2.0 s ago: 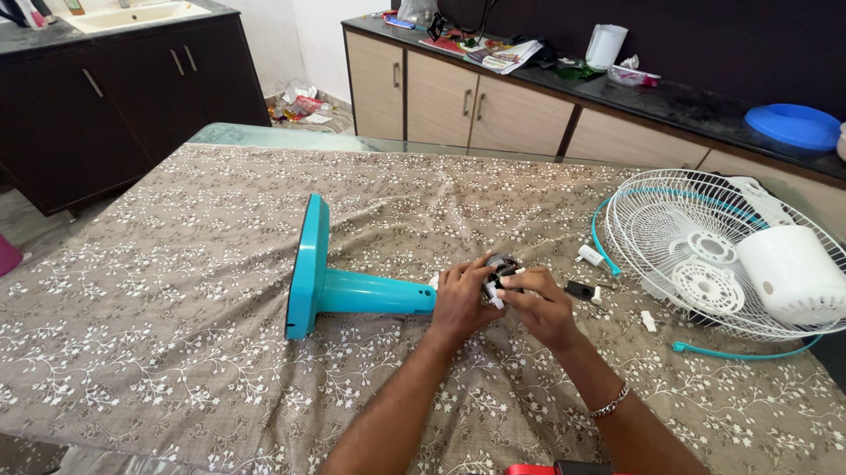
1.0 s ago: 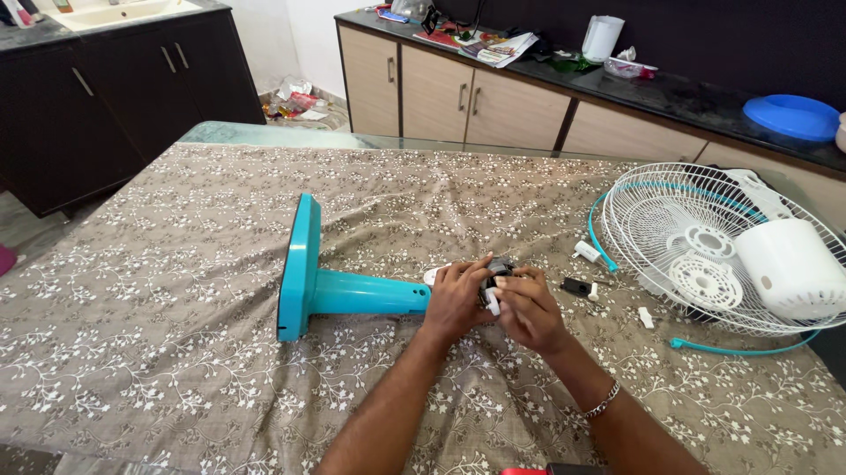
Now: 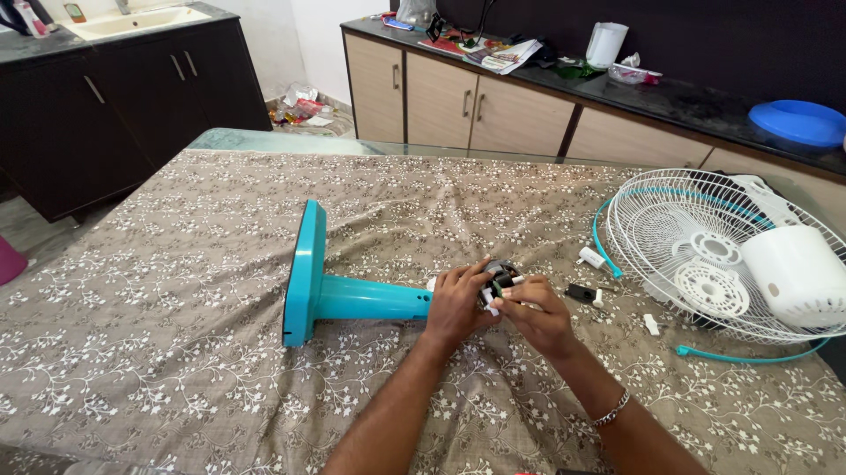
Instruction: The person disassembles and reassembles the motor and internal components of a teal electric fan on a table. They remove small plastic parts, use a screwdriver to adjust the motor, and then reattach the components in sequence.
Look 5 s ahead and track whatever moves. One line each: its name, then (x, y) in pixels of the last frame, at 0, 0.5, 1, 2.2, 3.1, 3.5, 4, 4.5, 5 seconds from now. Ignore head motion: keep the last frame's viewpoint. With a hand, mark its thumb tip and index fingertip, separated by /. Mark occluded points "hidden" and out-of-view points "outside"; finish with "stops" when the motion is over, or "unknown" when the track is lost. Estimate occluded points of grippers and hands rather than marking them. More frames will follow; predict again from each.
green screwdriver: (498, 290) (509, 289) (505, 286) (506, 280) (522, 278) (511, 281) (508, 280) (506, 282) (503, 286)
right hand: (497, 309)/(494, 303) (499, 308)/(501, 298) (515, 301)/(507, 292) (510, 292)/(507, 279) (519, 282)/(528, 257) (512, 284)/(515, 267) (515, 285)/(514, 267) (512, 287)/(512, 271) (509, 295)/(508, 281)

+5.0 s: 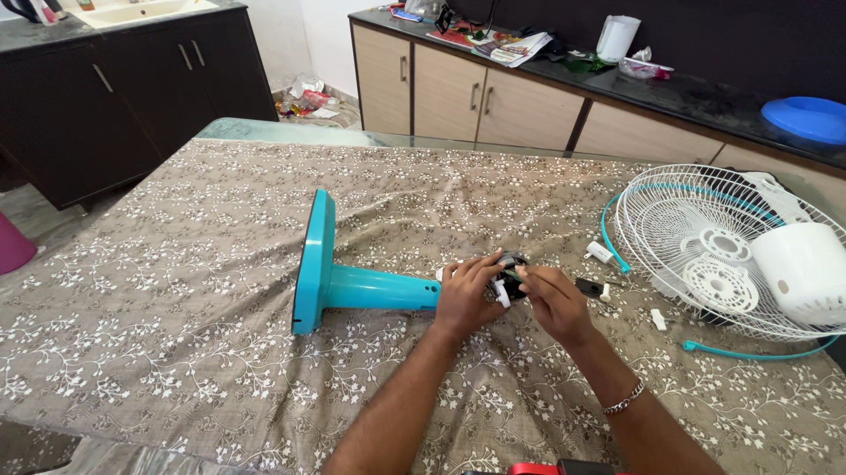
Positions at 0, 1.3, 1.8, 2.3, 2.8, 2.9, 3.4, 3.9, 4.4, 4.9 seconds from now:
green screwdriver: (516, 277) (508, 284) (514, 281) (513, 282) (525, 278) (531, 279) (570, 257) (546, 268) (524, 282) (524, 279)
right hand: (521, 286)/(520, 272) (508, 297)/(508, 288) (506, 292)/(507, 274) (508, 294)/(511, 277) (531, 283)/(546, 260) (540, 283)/(551, 263) (594, 242)/(602, 227) (545, 271)/(558, 259) (521, 288)/(534, 277) (517, 290)/(533, 281)

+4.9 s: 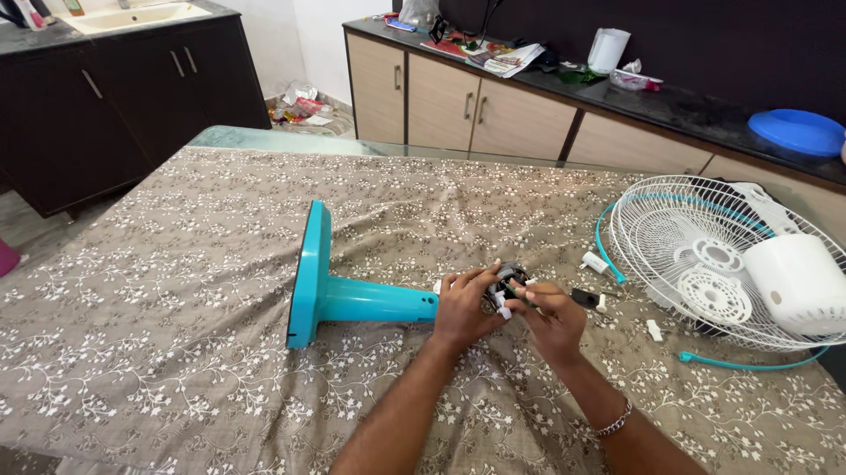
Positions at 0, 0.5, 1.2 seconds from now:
right hand: (514, 305)/(530, 296) (509, 304)/(527, 297) (509, 309)/(503, 298)

